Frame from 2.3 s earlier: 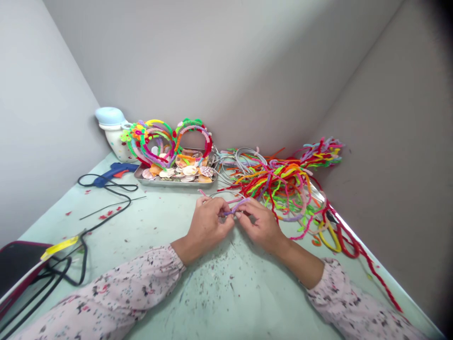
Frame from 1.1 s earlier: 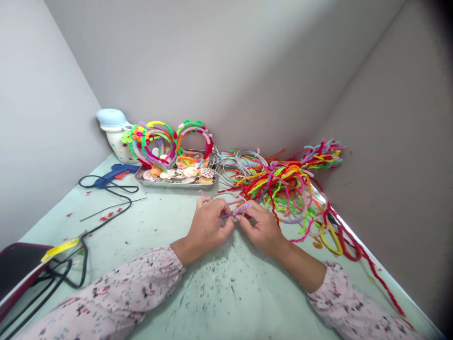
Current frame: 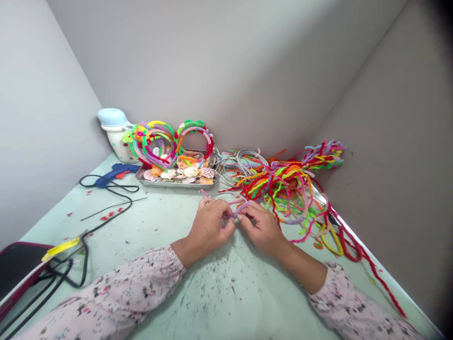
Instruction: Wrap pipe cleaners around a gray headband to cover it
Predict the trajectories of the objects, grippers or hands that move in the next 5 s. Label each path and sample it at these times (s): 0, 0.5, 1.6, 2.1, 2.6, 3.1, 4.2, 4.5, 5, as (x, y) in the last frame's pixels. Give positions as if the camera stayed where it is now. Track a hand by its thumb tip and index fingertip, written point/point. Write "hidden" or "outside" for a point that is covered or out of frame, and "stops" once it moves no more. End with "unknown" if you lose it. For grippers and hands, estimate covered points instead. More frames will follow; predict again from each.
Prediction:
right hand: (241, 215)/(236, 219) (240, 215)/(237, 219) (239, 212)/(236, 213) (239, 213)/(239, 217) (240, 211)/(237, 215) (241, 210)/(243, 221) (242, 212)/(238, 209) stops

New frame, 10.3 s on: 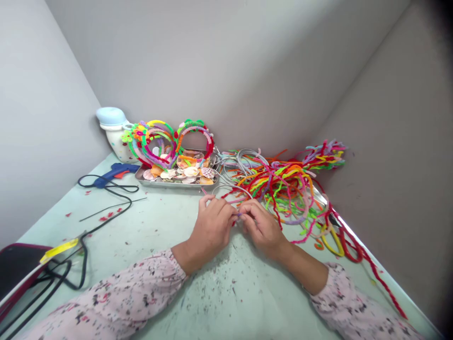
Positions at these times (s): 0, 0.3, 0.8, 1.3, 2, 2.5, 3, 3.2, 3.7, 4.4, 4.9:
right hand: (244, 214)/(241, 219) (244, 215)/(240, 214) (245, 215)/(241, 219) (247, 211)/(240, 208) (246, 212)/(240, 209) (245, 213)/(239, 210) (245, 212)/(239, 209) (243, 214)/(239, 209) (242, 215)/(240, 210) (242, 216)/(240, 205) (242, 215)/(238, 207)

